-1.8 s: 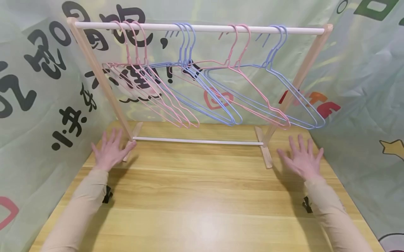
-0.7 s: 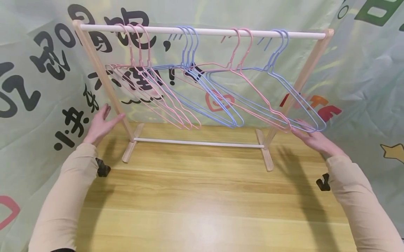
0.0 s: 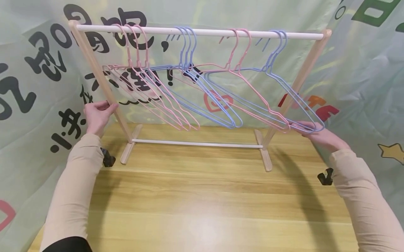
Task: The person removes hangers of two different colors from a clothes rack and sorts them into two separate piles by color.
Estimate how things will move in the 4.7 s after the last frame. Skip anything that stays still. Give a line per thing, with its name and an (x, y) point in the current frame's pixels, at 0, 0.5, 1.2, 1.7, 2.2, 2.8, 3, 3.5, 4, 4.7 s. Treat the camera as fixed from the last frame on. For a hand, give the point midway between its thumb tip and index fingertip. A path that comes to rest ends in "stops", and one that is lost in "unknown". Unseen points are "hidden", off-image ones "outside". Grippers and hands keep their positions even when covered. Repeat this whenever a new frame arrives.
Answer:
blue wire hanger: (270, 87) (272, 87) (271, 88) (276, 83) (286, 77) (298, 84) (302, 94) (318, 113) (328, 126) (323, 138)
right hand: (295, 126) (308, 117) (308, 108) (315, 108) (322, 107) (327, 123) (328, 134) (329, 157) (327, 171) (323, 179)

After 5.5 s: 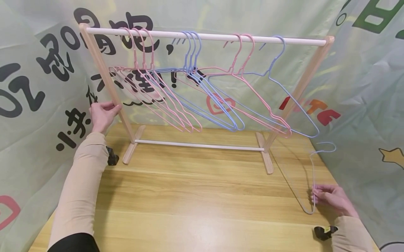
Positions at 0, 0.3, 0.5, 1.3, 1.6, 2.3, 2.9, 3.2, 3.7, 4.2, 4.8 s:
blue wire hanger: (266, 92) (266, 92) (266, 92) (263, 93) (264, 94) (279, 88) (287, 83) (291, 86) (302, 113) (313, 135) (321, 148)
right hand: (316, 192) (315, 195) (316, 184) (304, 118) (305, 124) (318, 127) (320, 128) (321, 134) (323, 159) (323, 180) (325, 189)

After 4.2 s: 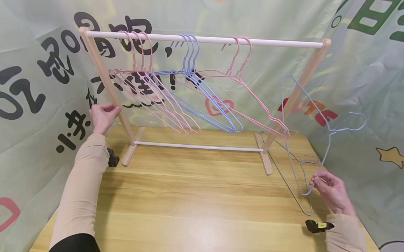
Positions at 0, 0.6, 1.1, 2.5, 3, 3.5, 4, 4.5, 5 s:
blue wire hanger: (310, 135) (318, 148) (303, 164) (297, 172) stops
pink wire hanger: (238, 94) (238, 94) (238, 94) (238, 94) (237, 95) (253, 96) (264, 92) (273, 108) (258, 149)
right hand: (320, 179) (323, 189) (316, 193) (296, 138) (268, 117) (283, 121) (295, 122) (305, 137) (288, 172)

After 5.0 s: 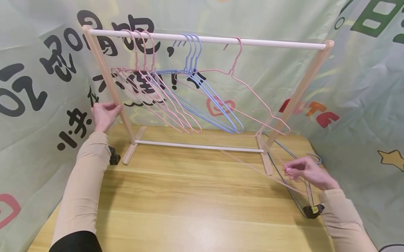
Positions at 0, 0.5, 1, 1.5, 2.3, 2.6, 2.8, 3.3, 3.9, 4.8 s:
pink wire hanger: (259, 150) (215, 179) (188, 187) (179, 186) stops
right hand: (289, 173) (247, 192) (221, 195) (212, 192) (279, 116) (278, 115) (276, 119) (273, 119) (271, 120) (275, 118)

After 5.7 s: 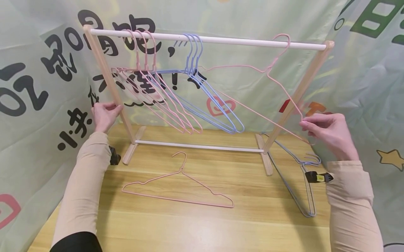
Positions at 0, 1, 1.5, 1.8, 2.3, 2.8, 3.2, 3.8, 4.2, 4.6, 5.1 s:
pink wire hanger: (261, 91) (273, 94) (280, 88) (272, 99) (247, 135) (227, 162) (211, 174) (187, 184) (178, 185) (174, 186) (172, 184)
right hand: (304, 124) (315, 133) (320, 130) (313, 139) (288, 162) (271, 179) (253, 187) (231, 192) (221, 193) (216, 195) (213, 192)

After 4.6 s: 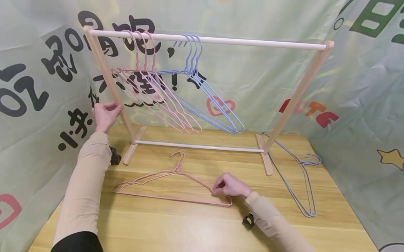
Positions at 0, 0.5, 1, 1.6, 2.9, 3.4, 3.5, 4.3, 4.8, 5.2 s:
blue wire hanger: (200, 92) (200, 92) (200, 92) (200, 92) (199, 91) (213, 89) (215, 86) (231, 103) (265, 127) (295, 138)
right hand: (216, 195) (213, 192) (225, 183) (240, 159) (232, 117) (245, 119) (246, 118) (265, 137) (298, 166) (321, 181)

